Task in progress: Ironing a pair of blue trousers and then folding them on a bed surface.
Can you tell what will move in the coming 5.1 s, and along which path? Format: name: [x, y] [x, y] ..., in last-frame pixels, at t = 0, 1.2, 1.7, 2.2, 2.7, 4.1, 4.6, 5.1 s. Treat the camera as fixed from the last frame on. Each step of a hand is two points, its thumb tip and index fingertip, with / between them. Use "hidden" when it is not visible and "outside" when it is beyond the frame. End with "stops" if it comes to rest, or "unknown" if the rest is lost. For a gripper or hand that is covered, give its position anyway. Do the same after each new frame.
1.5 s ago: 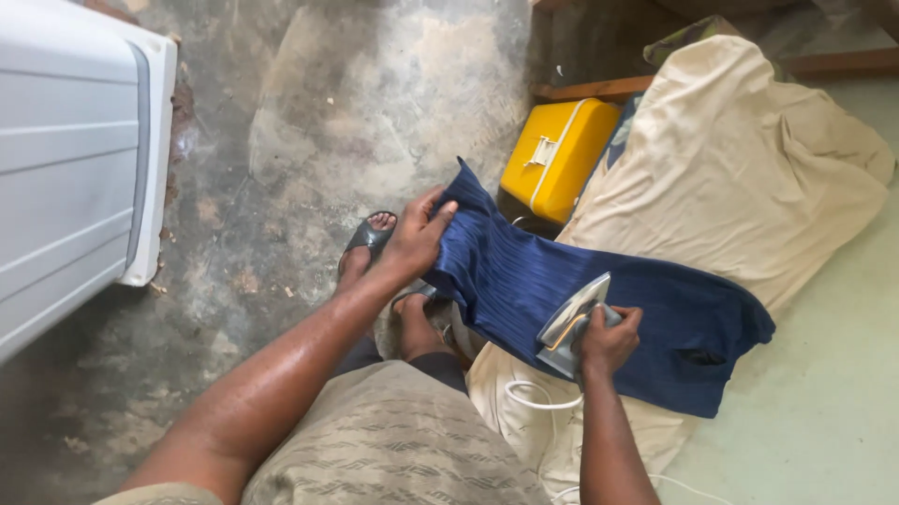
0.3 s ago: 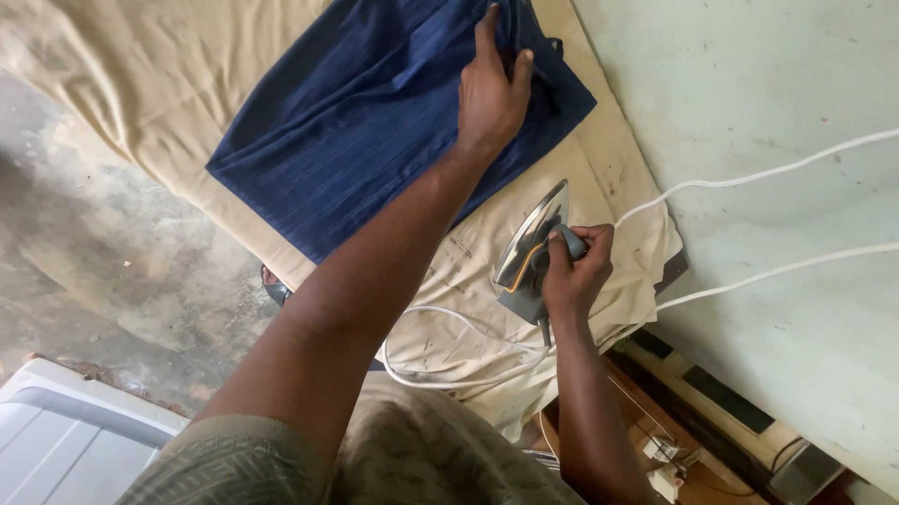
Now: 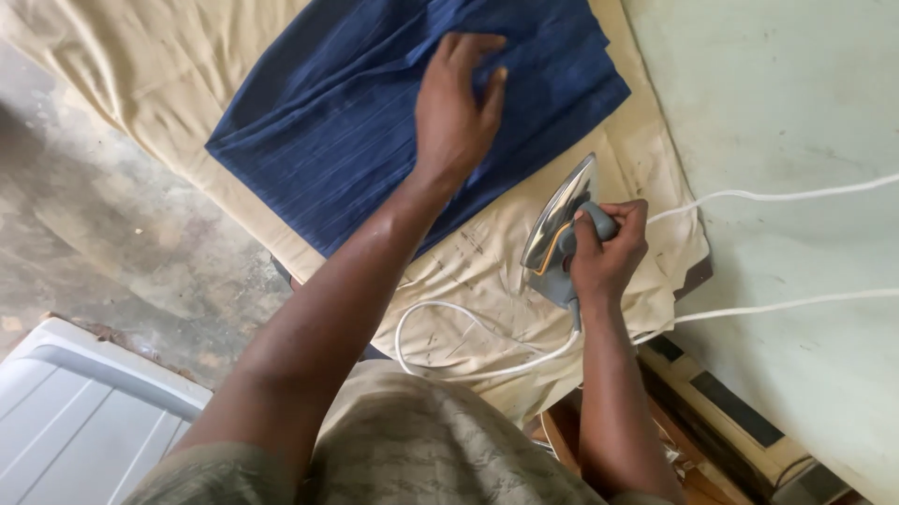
blue trousers: [407, 105] [350, 103] stops
grey corded iron: [566, 231] [374, 134] [300, 198] [246, 197] [221, 147] [465, 127] [433, 65] [459, 68]
left hand: [494, 72]/[485, 37] [248, 110]/[226, 125] [193, 127]/[187, 145] [75, 143]/[82, 149] [137, 171]/[112, 162] [326, 169]/[276, 123] [333, 172]/[282, 125] [338, 167]/[284, 119]
right hand: [580, 213]/[602, 212] [360, 99]/[375, 81] [281, 181]/[294, 160] [230, 186]/[236, 159] [203, 134]/[211, 112] [471, 89]/[492, 77] [424, 35]/[434, 1] unknown

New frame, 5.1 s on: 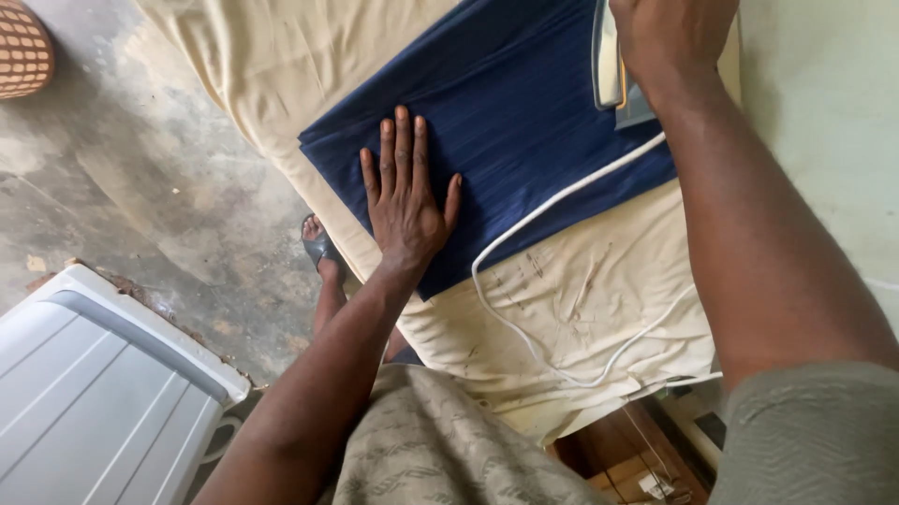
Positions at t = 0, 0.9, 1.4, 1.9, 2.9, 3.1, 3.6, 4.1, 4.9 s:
grey corded iron: [606, 73] [649, 84] [638, 92] [584, 57] [359, 179] [338, 177] [400, 250] [517, 222] [694, 238]
left hand: [454, 166]/[410, 107] [450, 169]/[407, 109] [447, 171]/[402, 112] [440, 168]/[396, 110] [287, 170]/[275, 157] [286, 175]/[278, 167] [305, 173]/[297, 166] [462, 209]/[469, 179] [460, 225]/[476, 205]

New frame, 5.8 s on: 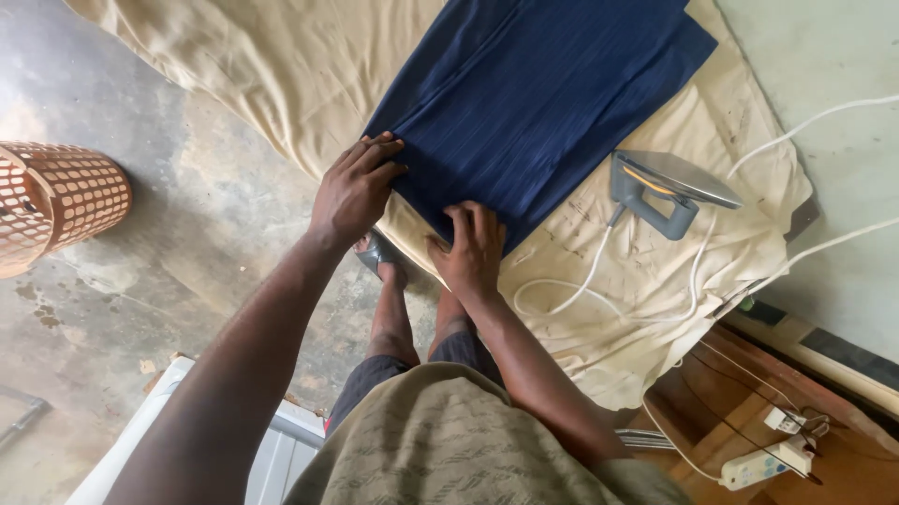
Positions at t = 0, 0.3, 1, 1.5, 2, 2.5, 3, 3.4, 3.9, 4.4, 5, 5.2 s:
blue trousers: [534, 98] [523, 94] [457, 177] [465, 159] [474, 139] [471, 133] [464, 123] stops
grey corded iron: [670, 188] [670, 188] [670, 188] [670, 188] [670, 188] [670, 188] [670, 188] [670, 188] [647, 189] [396, 159] [292, 131] [272, 86]
left hand: [397, 181]/[404, 167] [382, 175]/[390, 165] [327, 261]/[336, 254] [405, 93]/[411, 82] [464, 20]/[461, 11] [447, 14]/[446, 3] [468, 125]/[459, 63] [451, 115]/[425, 45] [409, 150]/[407, 136] [321, 161]/[313, 138] [282, 144]/[272, 128] [281, 144]/[268, 128]
right hand: [427, 241]/[450, 211] [479, 244]/[481, 226] [460, 341]/[466, 325] [557, 207]/[560, 210] [567, 162]/[566, 167] [560, 170]/[572, 173] [480, 151]/[526, 114] [513, 169]/[571, 144] [622, 213]/[654, 216] [444, 137]/[470, 152] [340, 97]/[358, 80] [312, 51]/[332, 35]

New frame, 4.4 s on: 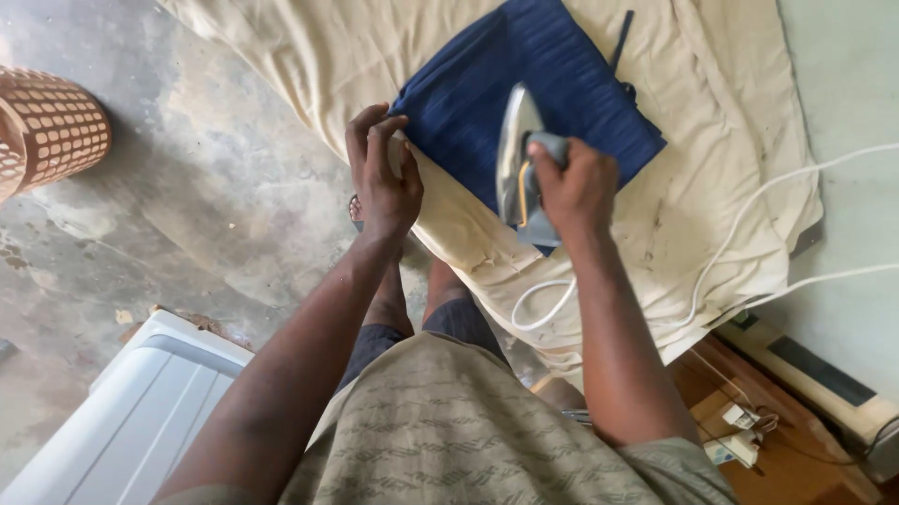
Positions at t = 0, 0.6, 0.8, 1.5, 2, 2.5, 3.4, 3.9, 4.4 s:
grey corded iron: [528, 166] [423, 116] [404, 64] [461, 101] [500, 141] [583, 105] [555, 218] [630, 134] [618, 251]
left hand: [406, 144]/[406, 120] [365, 119]/[360, 101] [368, 119]/[359, 101] [442, 89]/[430, 51] [472, 89]/[470, 46] [485, 96]/[470, 47] [552, 100]/[555, 28] [563, 96]/[550, 50] unknown
right hand: [537, 140]/[556, 159] [432, 79]/[456, 64] [412, 23]/[438, 10] [478, 62]/[497, 50] [521, 90]/[537, 83] [623, 59]/[635, 53] [585, 187]/[599, 181] [656, 99]/[676, 88] [625, 234]/[642, 229]

